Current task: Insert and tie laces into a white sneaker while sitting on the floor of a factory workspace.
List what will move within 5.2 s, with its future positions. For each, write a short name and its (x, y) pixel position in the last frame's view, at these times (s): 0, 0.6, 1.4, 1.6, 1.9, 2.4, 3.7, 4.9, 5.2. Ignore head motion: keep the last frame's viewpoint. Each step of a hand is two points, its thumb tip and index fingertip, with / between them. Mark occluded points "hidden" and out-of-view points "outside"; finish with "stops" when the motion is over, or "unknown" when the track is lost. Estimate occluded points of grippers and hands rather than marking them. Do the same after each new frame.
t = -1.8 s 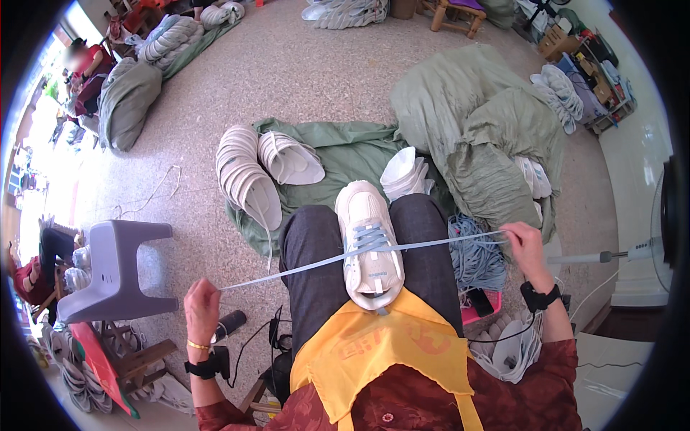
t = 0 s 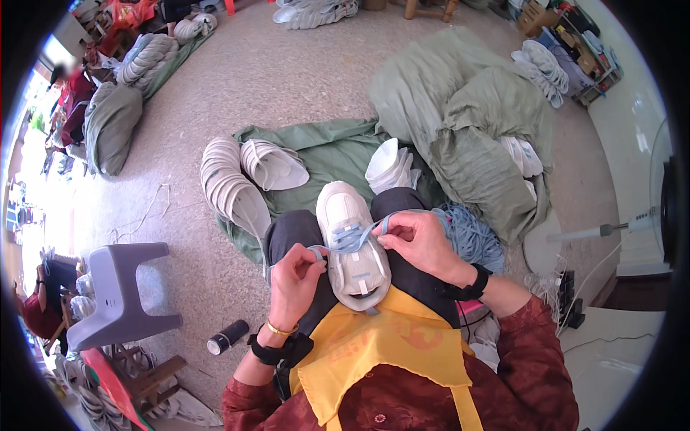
left hand: (320, 264)/(313, 263) (322, 254)/(317, 256) (332, 257)/(327, 255) (332, 256)/(323, 254) (336, 257)/(329, 254) (340, 270)/(330, 261) (279, 293)/(275, 302) (339, 259)/(333, 257) (345, 262)/(333, 256)
right hand: (382, 236)/(377, 234) (377, 240)/(378, 236) (378, 251)/(381, 241) (385, 252)/(379, 239) (388, 258)/(379, 244) (358, 258)/(360, 251) (474, 229)/(476, 234) (417, 277)/(420, 276) (437, 272)/(441, 271)

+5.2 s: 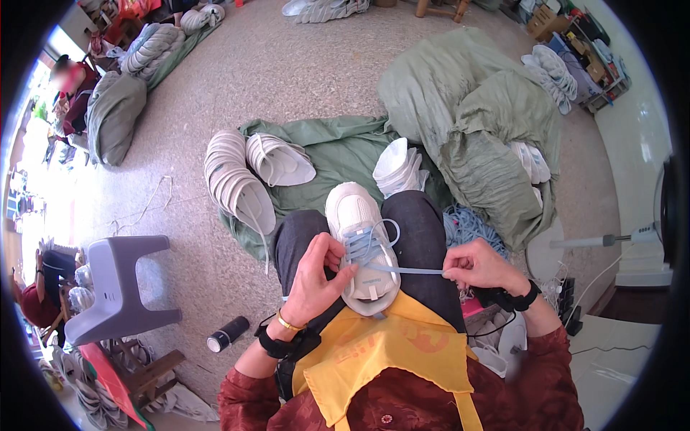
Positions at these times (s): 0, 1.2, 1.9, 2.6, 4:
left hand: (354, 265)/(341, 259) (284, 314)/(274, 315) (287, 328)/(279, 327) (261, 270)/(252, 271) (267, 246)/(257, 253)
right hand: (445, 277)/(449, 277) (397, 260)/(397, 249) (380, 258)/(383, 247) (392, 271)/(401, 261) (431, 271)/(427, 270)

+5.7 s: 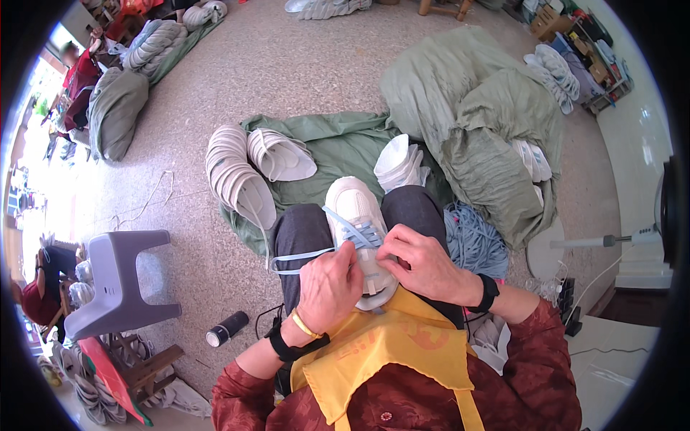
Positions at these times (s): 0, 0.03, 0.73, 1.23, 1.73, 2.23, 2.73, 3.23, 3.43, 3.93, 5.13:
light blue shoelace: (357, 236) (357, 236) (358, 235) (360, 233) (360, 230) (360, 228) (361, 237) (360, 242) (362, 242) (368, 238) (395, 248)
left hand: (354, 263)/(351, 261) (353, 263)/(350, 261) (353, 263)/(350, 260) (358, 255)/(355, 254) (359, 254)/(357, 251) (359, 252)/(356, 244) (349, 260)/(343, 252) (248, 237)/(246, 230) (261, 239)/(261, 231) (339, 260)/(342, 248) (351, 237)/(342, 239)
right hand: (383, 262)/(385, 257) (384, 262)/(386, 257) (382, 262)/(385, 256) (381, 255)/(383, 246) (383, 248)/(383, 241) (378, 247)/(380, 240) (387, 249)/(394, 241) (417, 237)/(421, 241) (434, 218)/(431, 228) (548, 200)/(543, 202) (442, 297)/(455, 273)

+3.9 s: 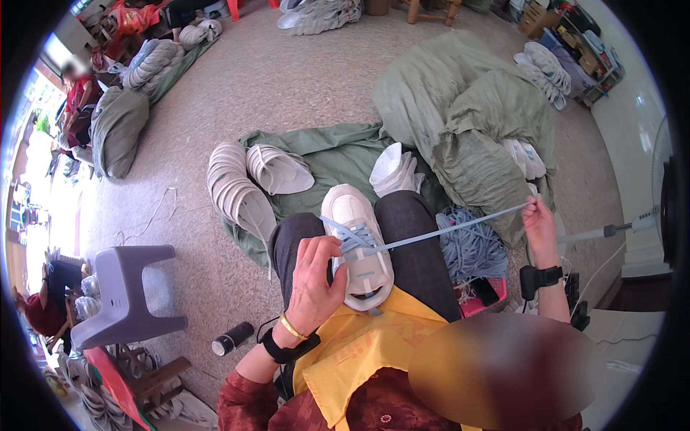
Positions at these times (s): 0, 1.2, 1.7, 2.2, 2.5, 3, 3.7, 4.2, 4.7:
light blue shoelace: (363, 242) (389, 251) (387, 249) (395, 249) (397, 247) (399, 250) (367, 256) (369, 252) (358, 253)
left hand: (335, 264)/(337, 252) (346, 242)/(337, 244) (344, 241)/(338, 240) (341, 240)/(335, 238) (342, 240)/(335, 237) (345, 244)/(336, 239) (345, 247)/(342, 240) (340, 259)/(336, 257) (316, 277)/(311, 275)
right hand: (542, 197)/(537, 199) (439, 298)/(450, 273) unknown

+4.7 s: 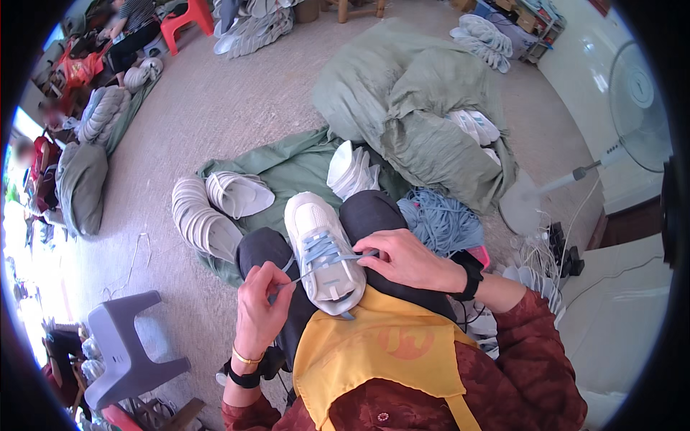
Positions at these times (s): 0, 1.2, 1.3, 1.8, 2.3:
left hand: (289, 285)/(283, 284) (292, 277)/(286, 273) (297, 274)/(291, 271) (332, 275)/(325, 272) (332, 284)/(321, 279)
right hand: (363, 260)/(360, 248) (383, 257)/(397, 255) (407, 226)/(425, 236) (400, 209)/(407, 204) (345, 273)/(346, 267)

